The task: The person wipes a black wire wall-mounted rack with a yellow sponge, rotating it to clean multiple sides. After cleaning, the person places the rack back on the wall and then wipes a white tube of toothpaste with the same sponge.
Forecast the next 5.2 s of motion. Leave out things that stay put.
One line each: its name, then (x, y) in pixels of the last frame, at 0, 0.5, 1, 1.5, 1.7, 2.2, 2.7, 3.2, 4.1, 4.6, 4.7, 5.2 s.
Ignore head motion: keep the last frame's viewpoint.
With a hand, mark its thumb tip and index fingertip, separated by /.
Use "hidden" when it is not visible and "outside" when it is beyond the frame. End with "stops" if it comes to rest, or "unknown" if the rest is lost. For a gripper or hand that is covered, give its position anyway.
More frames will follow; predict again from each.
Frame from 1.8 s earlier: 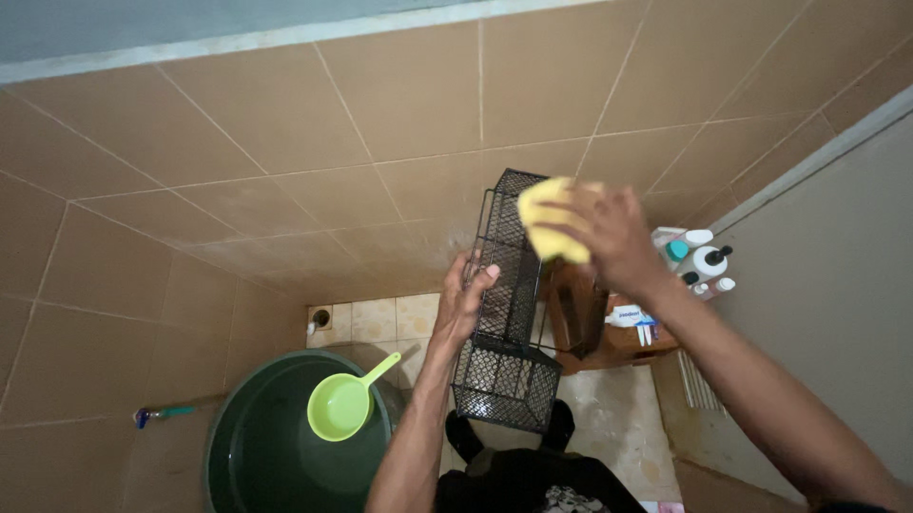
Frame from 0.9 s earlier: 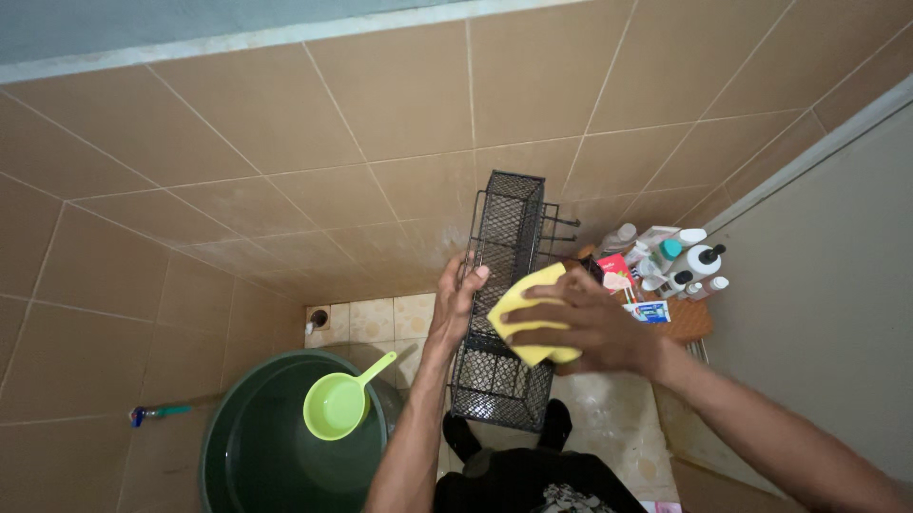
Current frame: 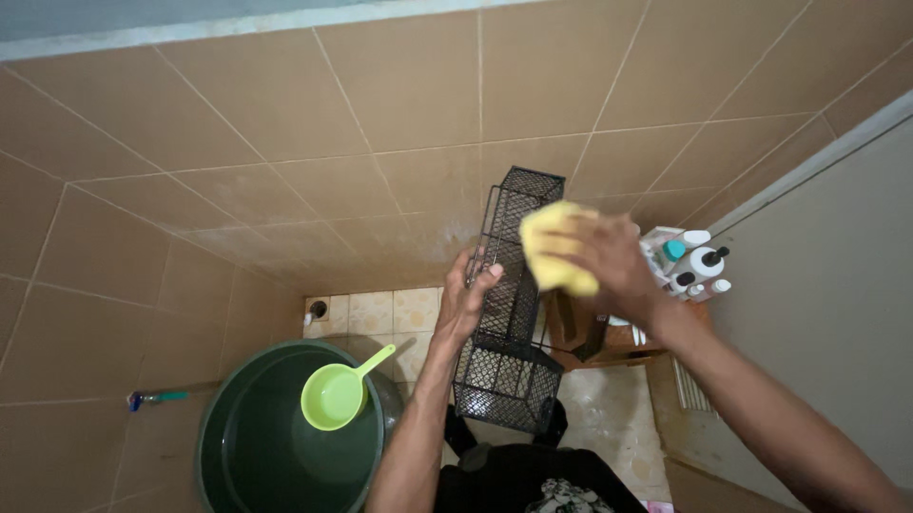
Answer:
black wire mesh rack: (511, 299) (510, 298) (508, 295) (507, 292) (503, 287) (503, 272) (504, 278) (504, 282) (495, 283) (497, 280) (499, 281) (504, 290)
yellow sponge cloth: (556, 248) (560, 231) (553, 212) (552, 236) (535, 304) (515, 309) (537, 251) (541, 234) (524, 294) (520, 303) (522, 291) (532, 277)
left hand: (495, 270)/(484, 249) (491, 269)/(481, 250) (484, 262)/(483, 248) (488, 257)/(479, 247) (485, 254)/(474, 246) (490, 246)/(468, 241) (487, 249)/(467, 240) (479, 251)/(481, 243) (470, 251)/(483, 242) (470, 252)/(483, 240) (474, 255)/(481, 244) (487, 262)/(475, 246)
right hand: (566, 286)/(543, 250) (570, 265)/(553, 225) (575, 248)/(540, 210) (573, 272)/(535, 240) (555, 345)/(517, 317) (540, 329)/(498, 308) (551, 279)/(519, 250) (552, 270)/(530, 229) (538, 330)/(508, 317) (546, 363)/(495, 337) (548, 327)/(506, 300) (549, 312)/(515, 287)

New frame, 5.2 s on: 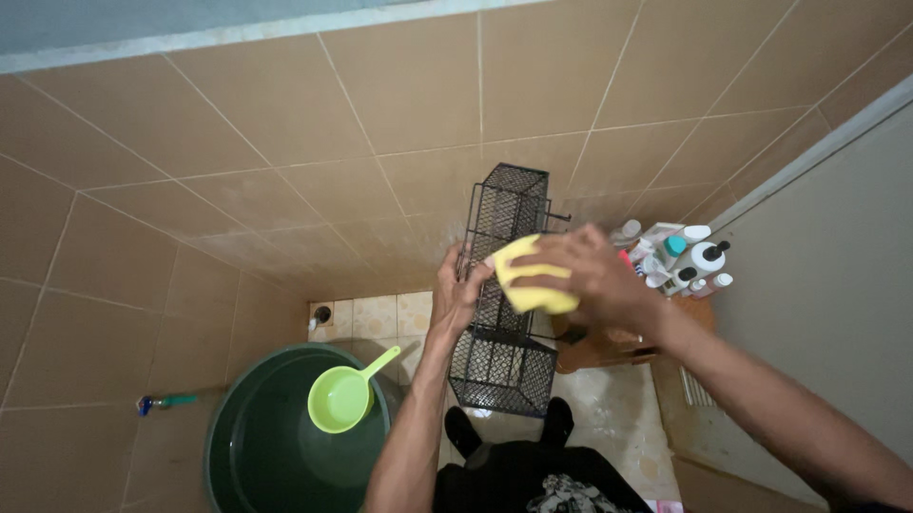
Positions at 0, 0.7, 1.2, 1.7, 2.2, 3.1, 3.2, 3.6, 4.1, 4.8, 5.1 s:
black wire mesh rack: (505, 288) (501, 279) (501, 274) (508, 279) (506, 282) (495, 275) (485, 272) (499, 280) (501, 279) (492, 272) (486, 266)
yellow sponge cloth: (534, 275) (576, 234) (563, 239) (556, 237) (560, 245) (558, 249) (561, 248) (549, 240) (550, 246) (544, 267) (546, 277)
left hand: (488, 260)/(476, 244) (495, 272)/(455, 236) (504, 286)/(458, 236) (507, 289)/(461, 240) (508, 291)/(460, 240) (497, 285)/(450, 239) (487, 281)/(443, 240) (500, 287)/(455, 241) (495, 289)/(455, 240) (486, 280)/(451, 236) (478, 270)/(442, 231)
right hand: (551, 309)/(516, 285) (580, 227)/(578, 201) (560, 226)/(550, 199) (545, 233)/(539, 208) (555, 237)/(545, 211) (557, 239)/(547, 211) (574, 240)/(560, 213) (544, 236)/(538, 205) (543, 237)/(539, 212) (541, 263)/(535, 234) (546, 272)/(539, 244)

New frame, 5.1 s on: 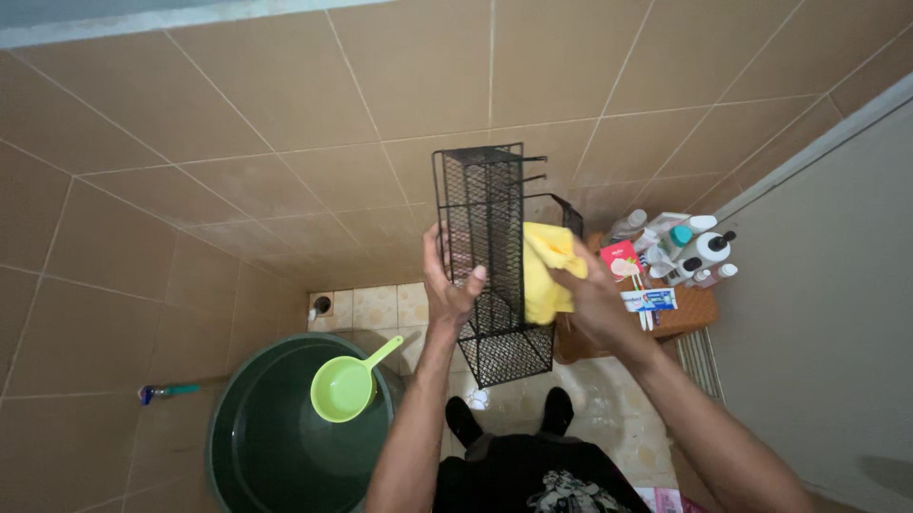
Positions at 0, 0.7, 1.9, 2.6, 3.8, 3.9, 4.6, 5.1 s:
black wire mesh rack: (491, 259) (486, 257) (485, 267) (488, 278) (484, 270) (485, 272) (488, 261) (481, 256)
yellow sponge cloth: (551, 271) (545, 266) (551, 237) (559, 236) (553, 264) (558, 256) (553, 230) (532, 256)
left hand: (483, 264)/(445, 223) (474, 267)/(439, 222) (481, 280)/(441, 235) (483, 288)/(445, 240) (476, 282)/(442, 236) (478, 285)/(445, 237) (473, 276)/(447, 225) (456, 268)/(439, 218)
right hand: (551, 265)/(544, 236) (549, 259)/(539, 228) (555, 234)/(543, 201) (570, 227)/(559, 198) (570, 259)/(558, 225) (575, 252)/(559, 218) (558, 226)/(553, 196) (549, 258)/(535, 220)

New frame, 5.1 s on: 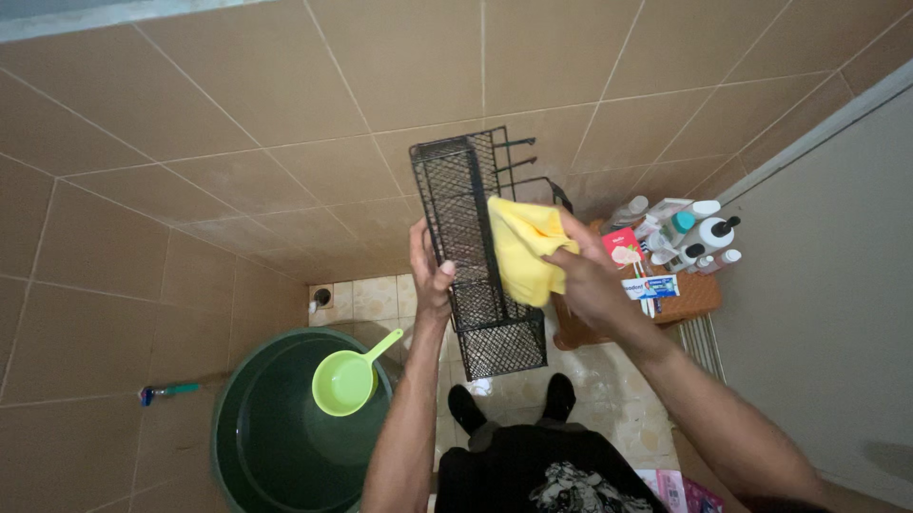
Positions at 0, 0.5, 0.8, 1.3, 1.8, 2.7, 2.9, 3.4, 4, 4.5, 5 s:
yellow sponge cloth: (529, 249) (517, 249) (533, 242) (522, 265) (509, 261) (518, 244) (506, 235) (517, 240) (526, 244) (513, 257) (514, 219)
right hand: (546, 251)/(532, 213) (521, 261)/(505, 216) (539, 242)/(531, 209) (535, 266)/(516, 230) (517, 267)/(498, 226) (529, 249)/(515, 214) (510, 246)/(493, 201) (523, 241)/(511, 205) (532, 242)/(517, 212) (518, 263)/(507, 230) (520, 229)/(517, 181)

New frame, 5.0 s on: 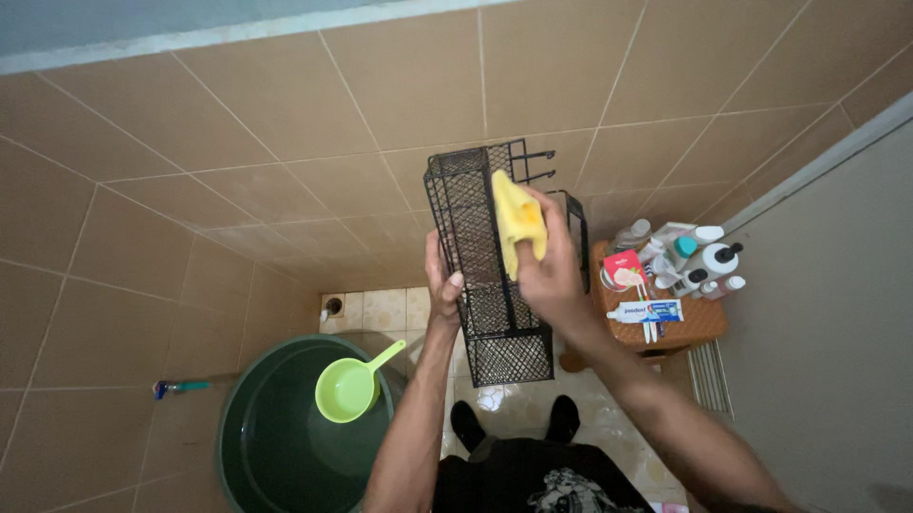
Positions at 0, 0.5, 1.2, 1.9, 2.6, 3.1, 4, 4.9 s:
black wire mesh rack: (491, 259) (492, 265) (493, 271) (494, 271) (477, 263) (458, 276) (465, 278) (471, 276)
yellow sponge cloth: (516, 221) (496, 227) (494, 219) (503, 213) (502, 250) (609, 241) (560, 259) (571, 232)
left hand: (461, 275)/(455, 226) (455, 270)/(455, 223) (453, 267)/(470, 228) (455, 267)/(475, 226) (430, 263)/(455, 228) (398, 271)/(431, 248) (413, 264)/(443, 243) (424, 259)/(455, 235)
right hand: (523, 231)/(521, 185) (515, 249)/(495, 206) (519, 248)/(487, 204) (523, 251)/(509, 182) (517, 270)/(497, 220) (609, 250)/(620, 222) (572, 308)/(535, 265) (597, 288)/(549, 245)

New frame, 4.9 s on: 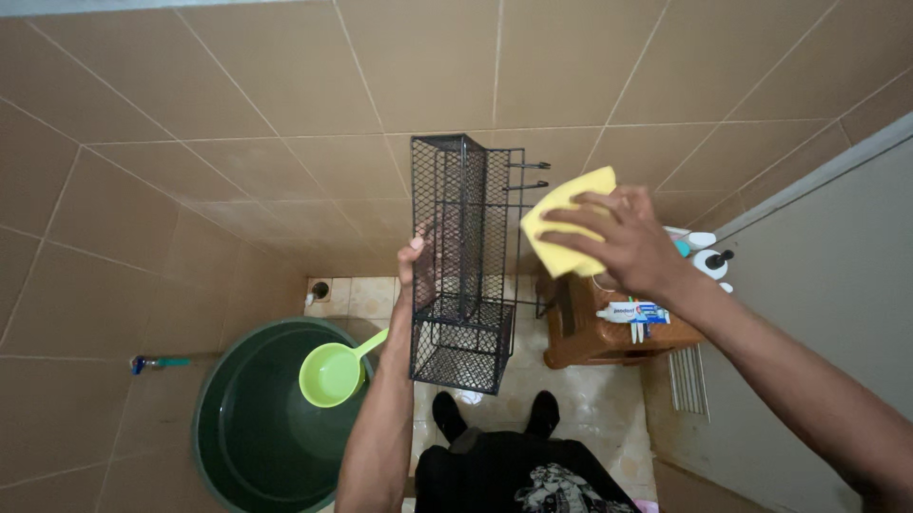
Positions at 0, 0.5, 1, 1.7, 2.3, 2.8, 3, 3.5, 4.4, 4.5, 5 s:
black wire mesh rack: (464, 262) (463, 265) (466, 268) (467, 269) (469, 264) (461, 267) (453, 268) (450, 271) (448, 244) (449, 240) (439, 225)
yellow sponge cloth: (569, 224) (571, 229) (568, 251) (578, 245) (572, 251) (560, 269) (556, 305) (544, 296) (569, 287) (552, 304) (524, 300)
left hand: (418, 242)/(451, 220) (419, 249)/(450, 222) (427, 250)/(447, 222) (431, 254)/(447, 220) (426, 242)/(453, 224) (408, 238)/(447, 239) (400, 236)/(440, 243) (394, 238)/(428, 233) (384, 217)/(414, 212) (384, 215)/(420, 213) (378, 205)/(419, 197)
right hand: (590, 282)/(548, 235) (582, 279)/(548, 239) (571, 293)/(549, 255) (576, 287)/(556, 252) (570, 287)/(553, 256) (550, 315)/(542, 269) (553, 359)/(541, 319) (546, 344)/(534, 304) (553, 305)/(566, 272) (552, 313)/(543, 289) (520, 308)/(504, 280)

